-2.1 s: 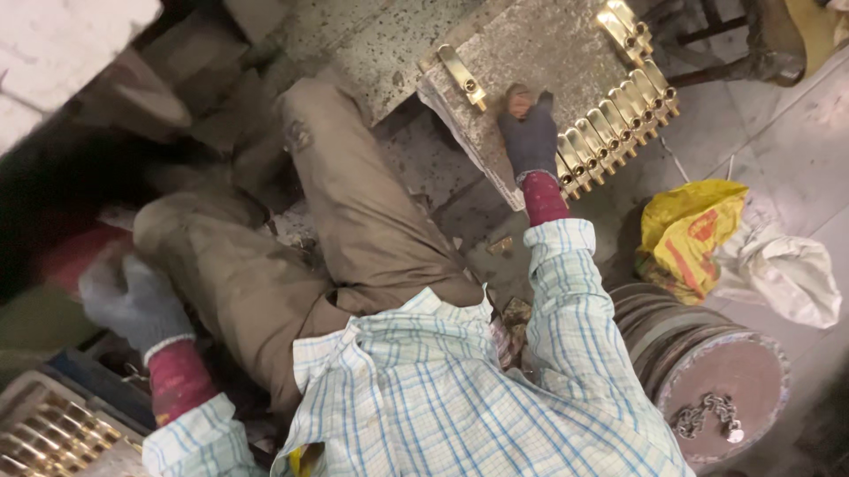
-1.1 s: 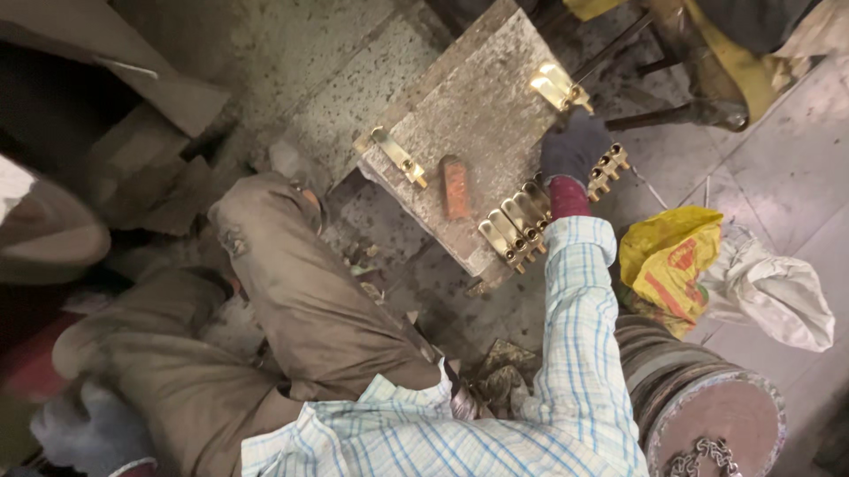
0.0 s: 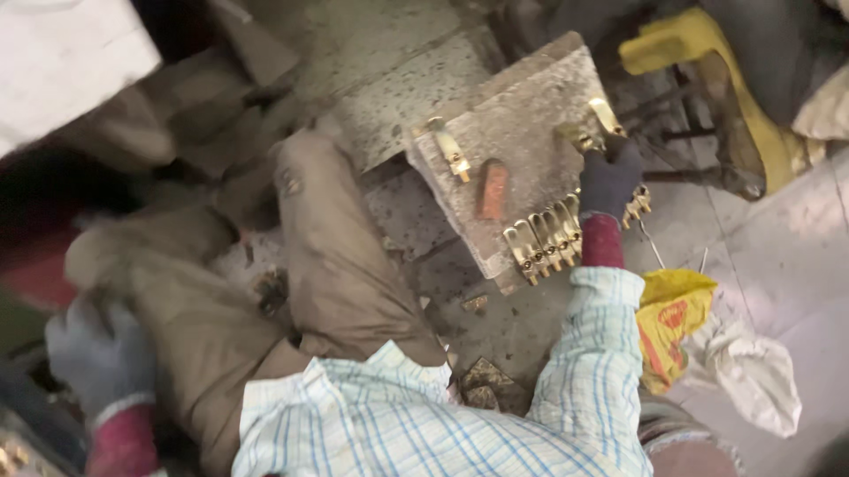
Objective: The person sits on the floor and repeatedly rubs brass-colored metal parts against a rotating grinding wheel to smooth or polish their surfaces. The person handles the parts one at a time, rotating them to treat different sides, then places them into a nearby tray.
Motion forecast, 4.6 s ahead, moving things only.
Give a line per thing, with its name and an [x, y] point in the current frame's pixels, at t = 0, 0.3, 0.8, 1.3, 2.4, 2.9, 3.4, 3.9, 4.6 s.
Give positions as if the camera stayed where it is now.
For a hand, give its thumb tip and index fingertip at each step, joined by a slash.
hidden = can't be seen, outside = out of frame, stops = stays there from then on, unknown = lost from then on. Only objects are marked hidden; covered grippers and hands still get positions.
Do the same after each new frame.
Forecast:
brass tap spout: [578, 139] [365, 179] [294, 268] [207, 184] [192, 181] [208, 186] [256, 295] [252, 192] [235, 153]
left hand: [113, 310]/[98, 300] [184, 297]/[178, 285] [266, 239]/[278, 219] [237, 175]/[207, 151] [159, 180]/[177, 191] [171, 186]/[186, 196] [219, 271]/[238, 252] [246, 207]/[246, 196] [219, 168]/[230, 163]
right hand: [591, 151]/[604, 138] [435, 178]/[437, 160] [270, 278]/[256, 262] [235, 190]/[231, 185] [254, 146]/[247, 166] [266, 148]/[257, 166] [288, 276]/[271, 266] [287, 151]/[281, 156] [265, 125]/[265, 124]

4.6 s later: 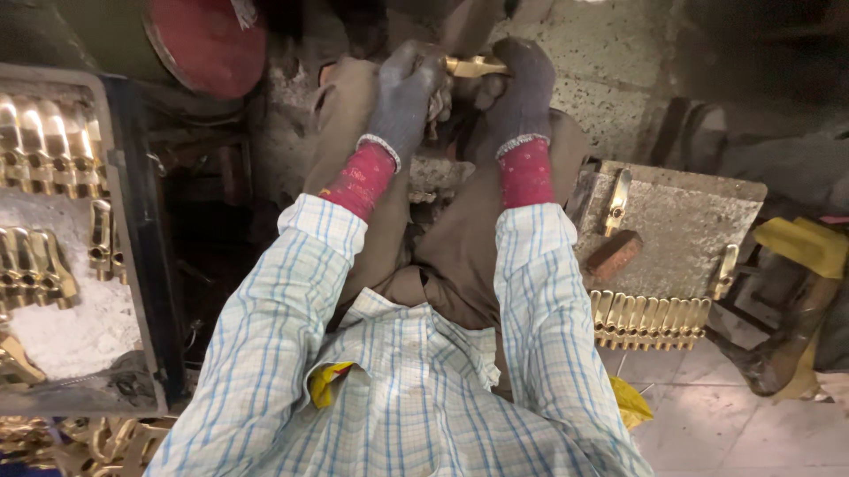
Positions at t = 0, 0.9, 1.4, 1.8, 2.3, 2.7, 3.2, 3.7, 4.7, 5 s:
brass tap spout: [474, 68] [469, 83] [444, 157] [460, 101] [457, 113] [465, 122] [454, 112] [464, 102] [462, 104] [465, 116]
left hand: [438, 60]/[447, 62] [437, 87]/[444, 67] [409, 102]/[435, 107] [431, 65]/[444, 85] [444, 95]/[446, 94] [446, 88]/[448, 101] [417, 71]/[432, 84] [437, 104]/[441, 86] [433, 70]/[436, 98] [435, 74]/[449, 91]
right hand: [501, 58]/[499, 55] [490, 80]/[489, 78] [452, 197]/[466, 173] [453, 124]/[455, 125] [437, 116]/[444, 114] [441, 125]/[446, 111] [452, 146]/[453, 136] [464, 125]/[477, 104] [460, 118]/[471, 107] [459, 136]/[461, 119]

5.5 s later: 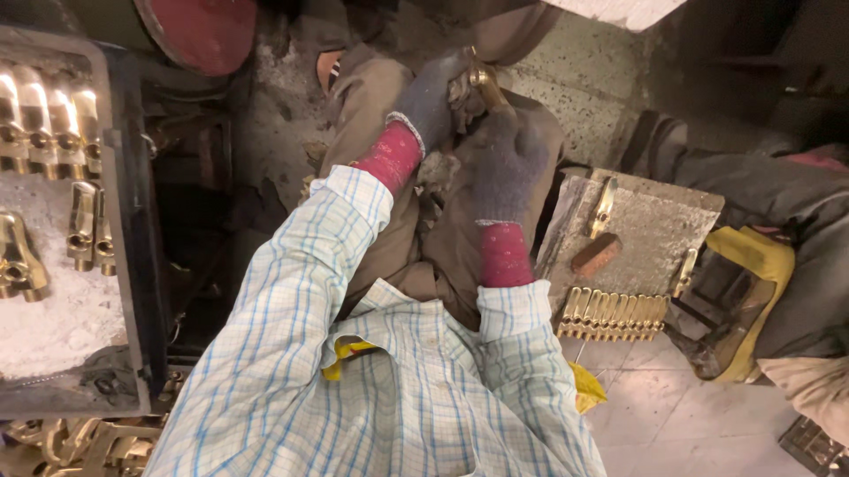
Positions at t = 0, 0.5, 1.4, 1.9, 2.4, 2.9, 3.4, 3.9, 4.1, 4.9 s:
brass tap spout: [486, 86] [472, 76] [489, 79] [479, 66] [492, 74] [468, 57] [467, 59] [471, 62] [450, 60] [478, 143]
left hand: [459, 52]/[464, 81] [458, 88]/[466, 66] [436, 51]/[457, 56] [433, 44]/[448, 61] [448, 65]/[458, 54] [433, 40]/[437, 46] [439, 37]/[432, 59] [444, 39]/[438, 59] [423, 39]/[422, 60] [471, 94]/[484, 102]
right hand: [496, 120]/[492, 114] [472, 134]/[483, 104] [529, 89]/[528, 71] [532, 61]/[526, 49] [489, 92]/[515, 69] [464, 76]/[493, 47] [465, 76]/[495, 52] [474, 78]/[502, 55] [455, 80]/[479, 66] [457, 196]/[456, 169]

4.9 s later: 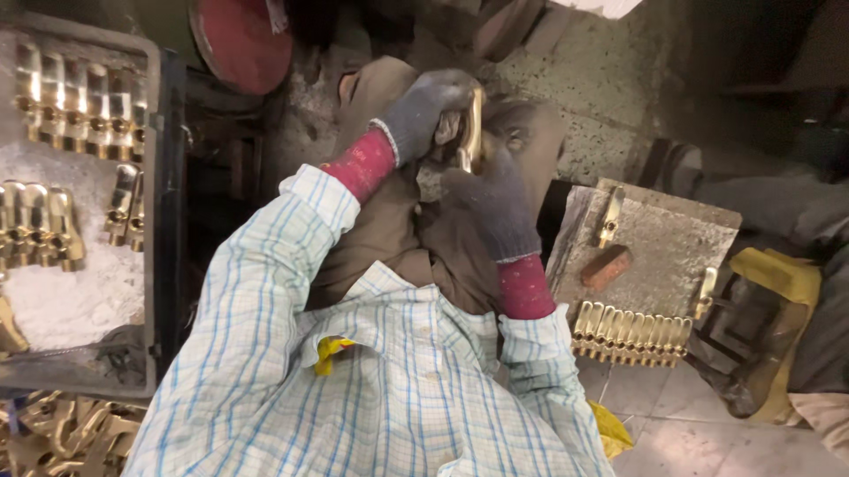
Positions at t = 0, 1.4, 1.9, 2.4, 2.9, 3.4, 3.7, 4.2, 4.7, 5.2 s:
brass tap spout: [472, 130] [461, 68] [442, 56] [434, 51] [426, 56] [435, 39] [428, 22] [424, 6] [454, 115] [465, 109]
left hand: [468, 89]/[480, 99] [465, 72]/[478, 83] [463, 60]/[475, 73] [457, 99]/[462, 73] [445, 79]/[448, 94] [450, 81]/[453, 57] [450, 74]/[457, 59] [447, 72]/[453, 58] [426, 149]/[443, 124] [425, 147]/[440, 131]
right hand: [449, 172]/[450, 149] [481, 131]/[492, 110] [456, 131]/[467, 121] [479, 108]/[468, 109] [449, 143]/[448, 132] [460, 101]/[446, 101] [451, 82]/[440, 81] [456, 76]/[445, 82] [487, 166]/[492, 135] [501, 156]/[507, 127]

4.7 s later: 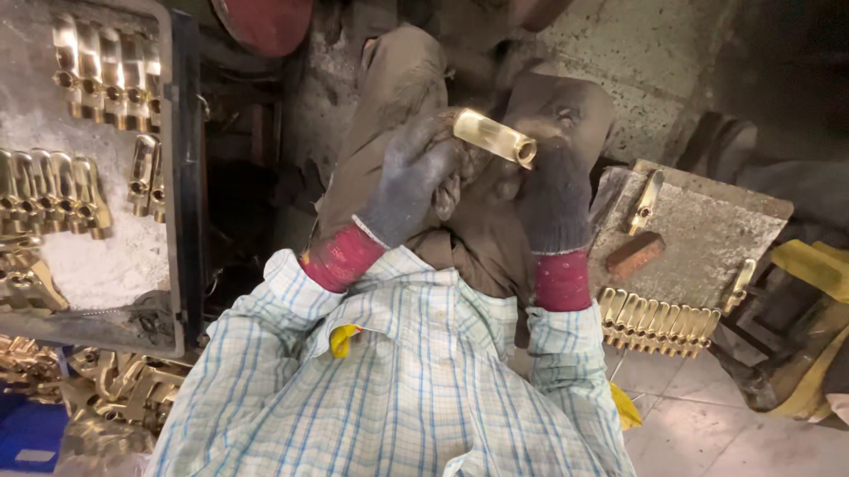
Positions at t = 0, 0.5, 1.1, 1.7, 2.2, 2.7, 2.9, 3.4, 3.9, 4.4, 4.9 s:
brass tap spout: [495, 138] [506, 135] [510, 56] [454, 139] [321, 231] [39, 249] [74, 226] [143, 185] stops
left hand: [451, 149]/[471, 122] [450, 147]/[467, 130] [467, 9]/[477, 37] [444, 63]/[459, 68] [364, 229]/[371, 217] [112, 214]/[112, 207] [120, 202]/[102, 207] [126, 158]/[125, 161] [252, 183]/[250, 165] [361, 161]/[371, 130] [393, 95]/[388, 82]
right hand: [511, 164]/[520, 132] [528, 157]/[537, 127] [535, 62]/[536, 62] [464, 181]/[455, 166] [371, 249]/[367, 215] [374, 257]/[373, 223] [372, 254]/[373, 222] [365, 271]/[373, 242] [429, 238]/[440, 220] [625, 285]/[656, 290] [702, 298]/[727, 297]

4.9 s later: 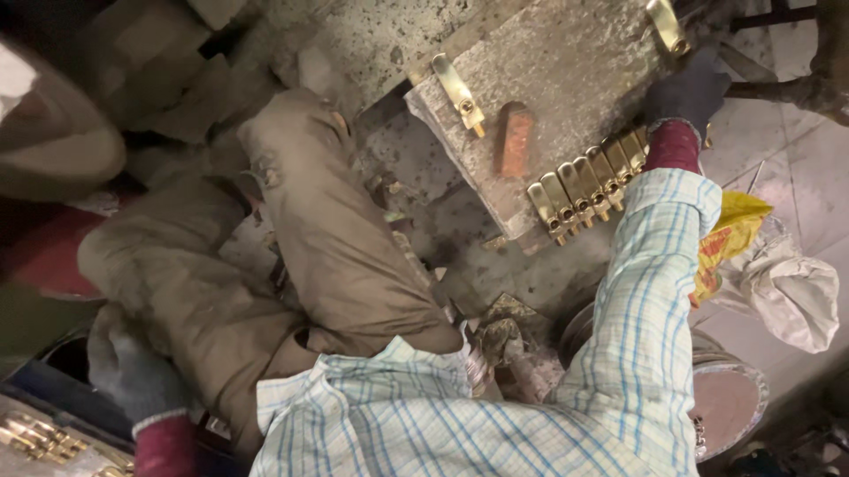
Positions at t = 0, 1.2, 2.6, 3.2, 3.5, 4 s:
brass tap spout: [667, 27] [277, 201] [227, 151] [327, 263] [315, 188] [262, 124]
left hand: [120, 322]/[120, 306] [133, 295]/[176, 280] [165, 202]/[178, 204] [173, 331]/[205, 321] [196, 301]/[205, 280] [185, 208]/[187, 199]
right hand: [666, 80]/[693, 51] [258, 280]/[236, 262] [190, 208]/[199, 206] [290, 359]/[260, 336] [279, 229]/[263, 223] [201, 106]/[211, 114]

